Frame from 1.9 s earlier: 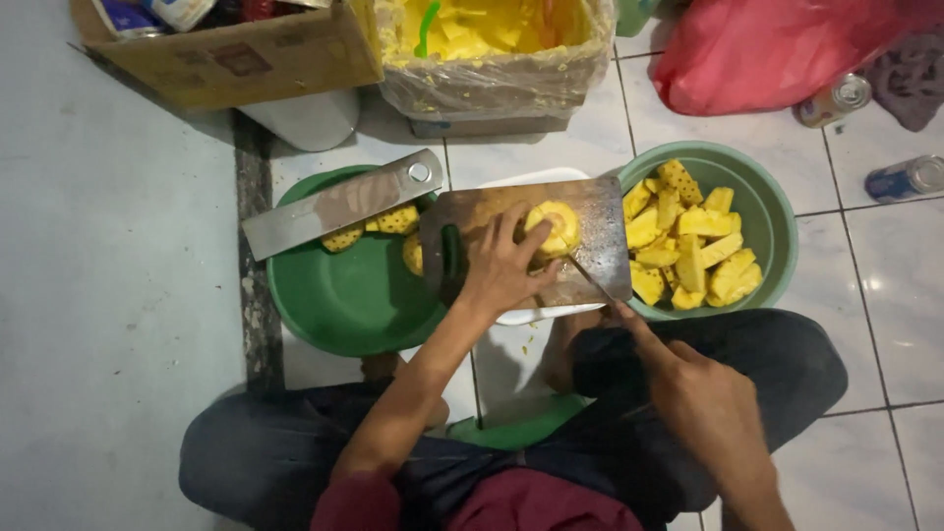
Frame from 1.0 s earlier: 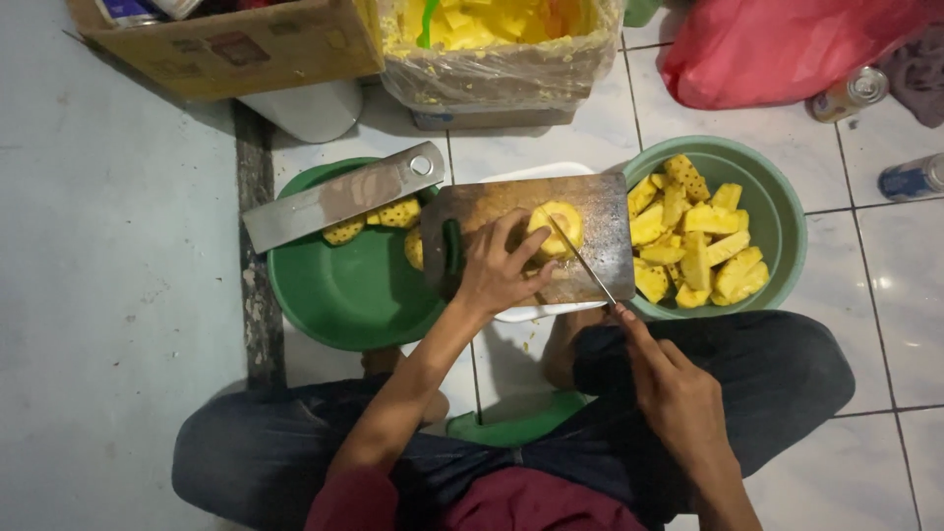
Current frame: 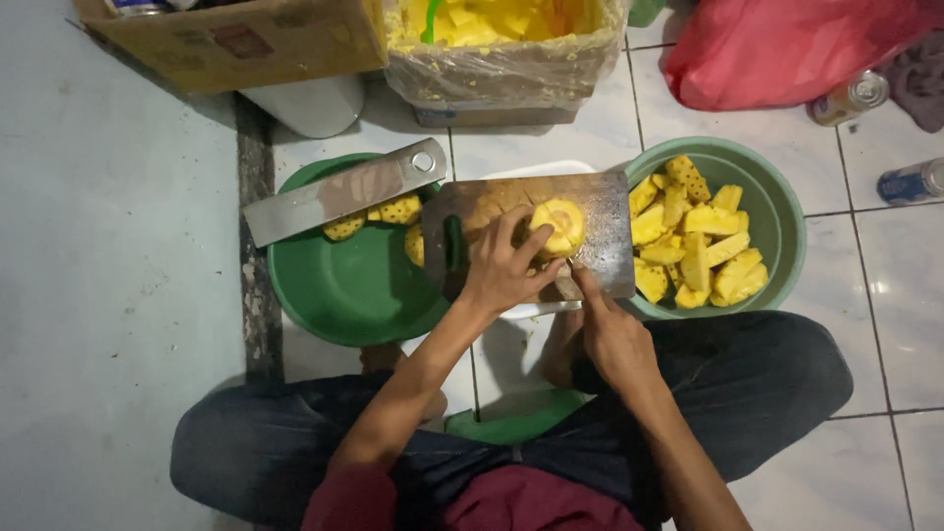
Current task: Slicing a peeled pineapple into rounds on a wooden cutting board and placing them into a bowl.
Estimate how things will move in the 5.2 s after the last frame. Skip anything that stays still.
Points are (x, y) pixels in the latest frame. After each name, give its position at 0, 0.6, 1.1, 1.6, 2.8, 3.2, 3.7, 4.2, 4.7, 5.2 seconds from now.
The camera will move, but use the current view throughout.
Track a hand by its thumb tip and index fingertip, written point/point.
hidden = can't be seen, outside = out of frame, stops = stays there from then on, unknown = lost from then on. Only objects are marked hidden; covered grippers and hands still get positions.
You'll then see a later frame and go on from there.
left hand: (562, 256)/(551, 227) (561, 259)/(564, 225) (560, 256)/(561, 221) (559, 260)/(563, 222) (564, 259)/(567, 223) (527, 250)/(547, 209) (551, 267)/(569, 222) (552, 258)/(564, 224) stops
right hand: (591, 312)/(576, 265) (589, 324)/(575, 268) (587, 321)/(572, 259) (576, 340)/(578, 272) (587, 335)/(575, 271) (581, 326)/(590, 298) (560, 311)/(576, 281) (569, 309)/(568, 275) (570, 300)/(574, 296) (572, 297)/(576, 296)

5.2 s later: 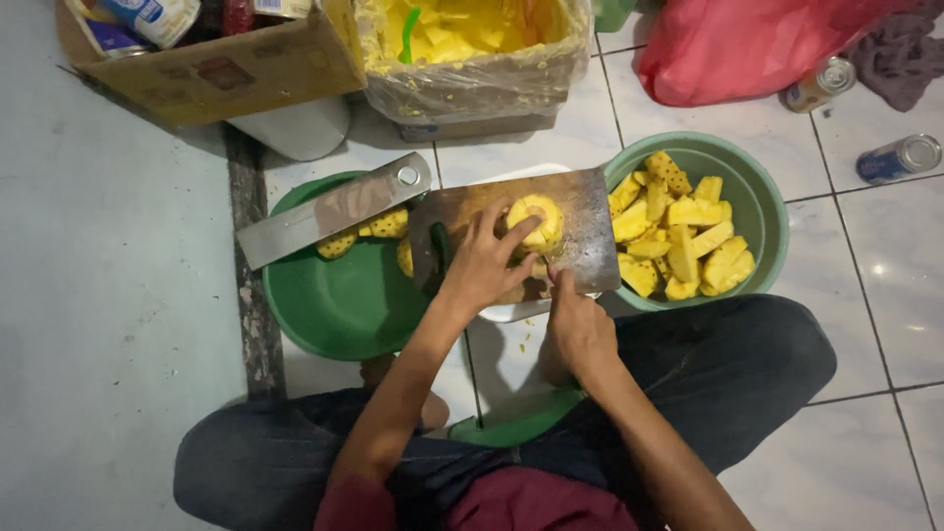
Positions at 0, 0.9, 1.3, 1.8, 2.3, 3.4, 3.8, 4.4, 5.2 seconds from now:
kitchen knife with red handle: (547, 264) (553, 271) (550, 266) (565, 272) (614, 296) (558, 263) (566, 274) (565, 271) (547, 253)
right hand: (556, 295)/(560, 294) (561, 306)/(569, 284) (565, 295)/(563, 276) (595, 316)/(588, 282) (648, 380)/(652, 329) (583, 320)/(571, 279) (599, 335)/(581, 288) (600, 342)/(590, 287) (571, 309)/(557, 269)

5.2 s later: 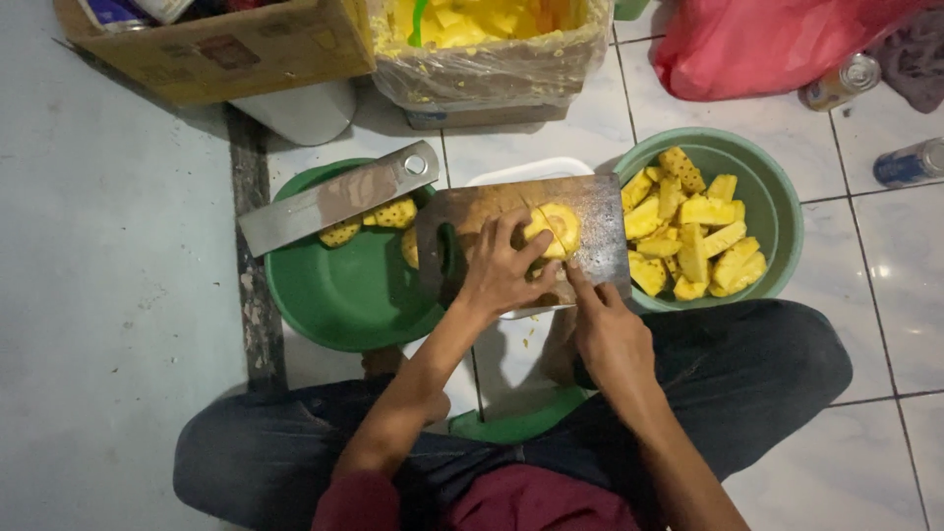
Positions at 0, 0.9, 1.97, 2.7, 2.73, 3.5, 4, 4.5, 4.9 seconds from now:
kitchen knife with red handle: (561, 251) (567, 271) (569, 281) (572, 285) (572, 281) (572, 273) (572, 270) (588, 280) (570, 268)
right hand: (584, 309)/(570, 267) (593, 335)/(579, 288) (595, 345)/(581, 294) (598, 340)/(578, 293) (597, 337)/(578, 290) (595, 326)/(576, 283) (597, 318)/(578, 285) (634, 351)/(615, 296) (591, 318)/(573, 275)

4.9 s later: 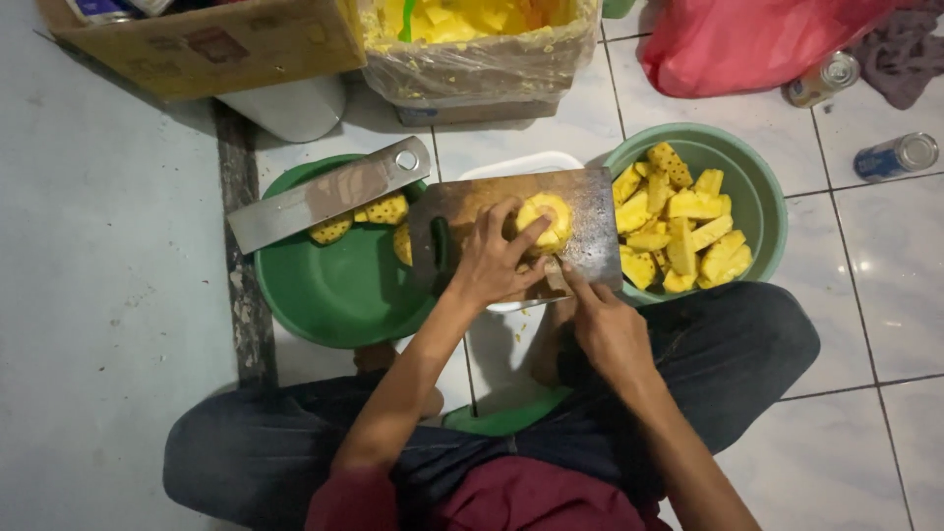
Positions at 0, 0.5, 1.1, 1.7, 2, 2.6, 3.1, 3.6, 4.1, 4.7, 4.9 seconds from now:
kitchen knife with red handle: (561, 261) (573, 264) (556, 250) (555, 252) (568, 255) (595, 276) (621, 268) (618, 248) (580, 253) stops
left hand: (546, 256)/(551, 219) (546, 248)/(551, 213) (542, 244)/(548, 205) (541, 250)/(547, 208) (537, 247)/(544, 206) (518, 234)/(525, 194) (525, 234)/(535, 203) (538, 252)/(526, 209) (545, 242)/(529, 208) stops
right hand: (582, 310)/(564, 268) (615, 330)/(589, 287) (583, 297)/(563, 261) (586, 313)/(567, 267) (602, 322)/(583, 279) (636, 339)/(612, 304) (650, 326)/(637, 296) (639, 322)/(637, 279) (615, 314)/(602, 276) (617, 322)/(596, 277) (625, 326)/(609, 280)

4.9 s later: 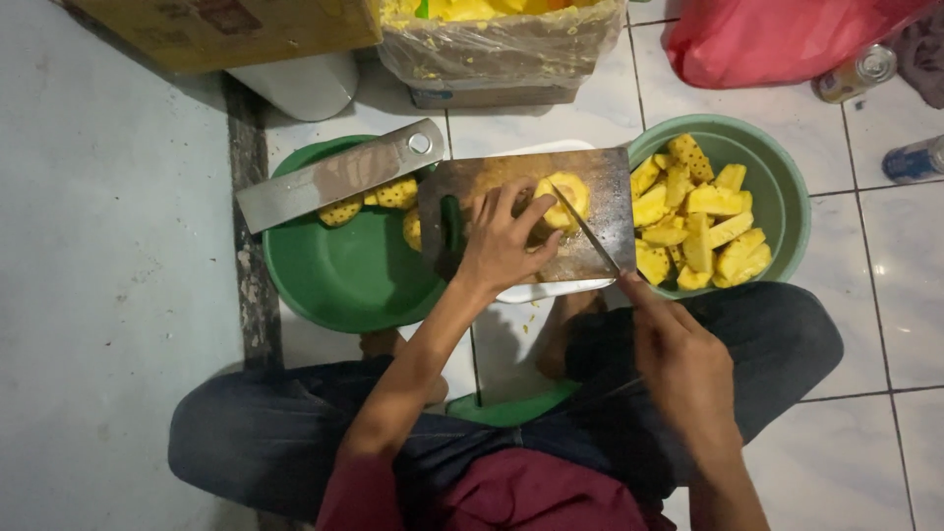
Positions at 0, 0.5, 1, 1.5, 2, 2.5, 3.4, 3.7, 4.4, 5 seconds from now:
kitchen knife with red handle: (599, 248) (588, 245) (585, 255) (574, 242) (583, 250) (584, 252) (583, 262) (580, 267) (586, 252) (592, 264)
left hand: (556, 233)/(553, 201) (563, 234)/(554, 202) (558, 233)/(566, 197) (561, 230)/(564, 196) (559, 230)/(565, 193) (559, 228)/(565, 195) (553, 233)/(564, 193) (553, 234)/(565, 195) (561, 233)/(567, 191) (562, 241)/(573, 204)
right hand: (642, 322)/(629, 274) (623, 315)/(604, 266) (620, 313)/(600, 273) (601, 296)/(584, 255) (616, 310)/(596, 265) (619, 312)/(599, 269) (612, 325)/(597, 283) (599, 324)/(588, 291) (610, 310)/(599, 269) (621, 321)/(615, 300)

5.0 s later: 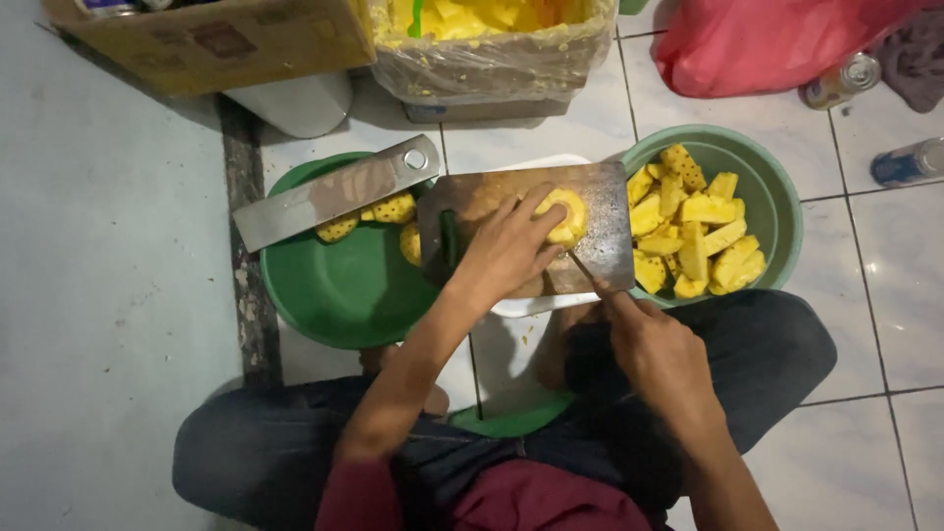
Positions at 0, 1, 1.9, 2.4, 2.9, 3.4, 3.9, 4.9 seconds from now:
left hand: (555, 250)/(565, 214) (440, 235)/(415, 215) (543, 266)/(530, 187) (566, 251)/(562, 196) (561, 252)/(559, 189) (565, 259)/(578, 203) (566, 255)/(574, 204) (560, 246)/(558, 218)
right hand: (615, 327)/(610, 307) (632, 332)/(613, 307) (633, 317)/(614, 285) (631, 322)/(609, 282) (618, 323)/(603, 283) (597, 337)/(591, 293) (607, 341)/(592, 294) (620, 343)/(618, 299)

